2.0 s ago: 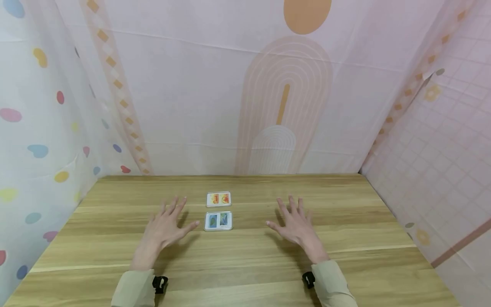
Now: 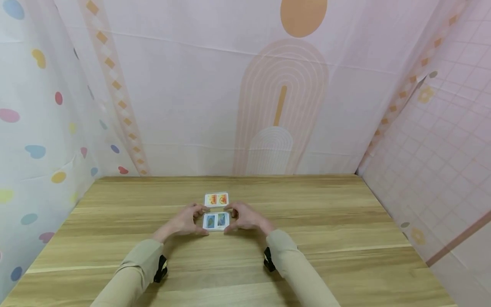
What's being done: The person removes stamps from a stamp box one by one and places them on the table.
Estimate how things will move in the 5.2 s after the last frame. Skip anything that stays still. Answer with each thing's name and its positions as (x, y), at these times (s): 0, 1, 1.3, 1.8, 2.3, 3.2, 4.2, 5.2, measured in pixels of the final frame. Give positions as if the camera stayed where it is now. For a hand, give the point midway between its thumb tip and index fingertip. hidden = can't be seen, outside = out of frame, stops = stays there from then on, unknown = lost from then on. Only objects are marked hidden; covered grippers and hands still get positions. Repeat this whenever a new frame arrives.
clear plastic box lid: (216, 221) (217, 221) (217, 221) (216, 221) (216, 220) (216, 216) (243, 210) (275, 216)
right hand: (213, 219) (213, 221) (213, 220) (213, 220) (212, 219) (215, 216) (239, 208) (270, 214)

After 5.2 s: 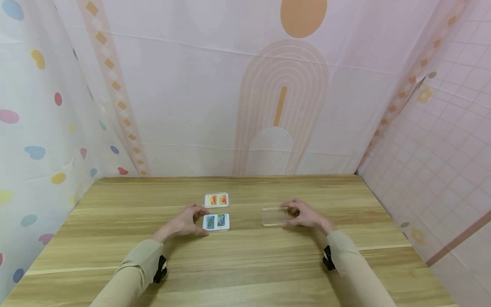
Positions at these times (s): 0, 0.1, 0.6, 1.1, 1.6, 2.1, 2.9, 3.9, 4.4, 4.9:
right hand: (270, 214) (271, 215) (276, 216) (277, 217) (274, 214) (260, 208) (221, 208) (211, 217) stops

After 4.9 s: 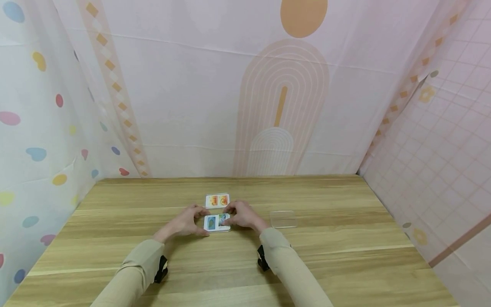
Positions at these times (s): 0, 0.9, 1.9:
right hand: (212, 218) (212, 215) (212, 207)

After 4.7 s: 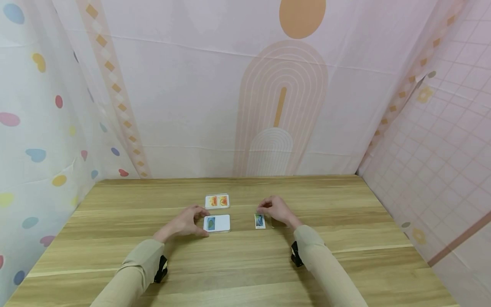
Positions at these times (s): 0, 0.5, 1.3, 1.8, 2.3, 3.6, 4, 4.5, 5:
right hand: (246, 209) (229, 208) (205, 216) (200, 219) (201, 220) (202, 217) (202, 217) (203, 215) (203, 212)

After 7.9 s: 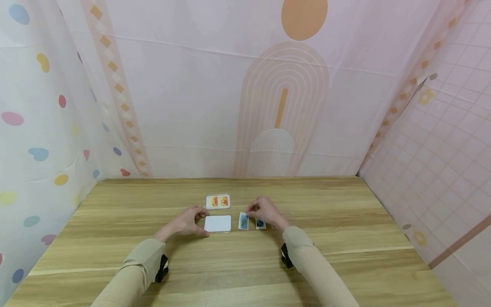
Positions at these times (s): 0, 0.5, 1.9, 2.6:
left hand: (199, 225) (199, 224) (203, 216) (234, 212)
right hand: (235, 214) (235, 214) (238, 208) (263, 206)

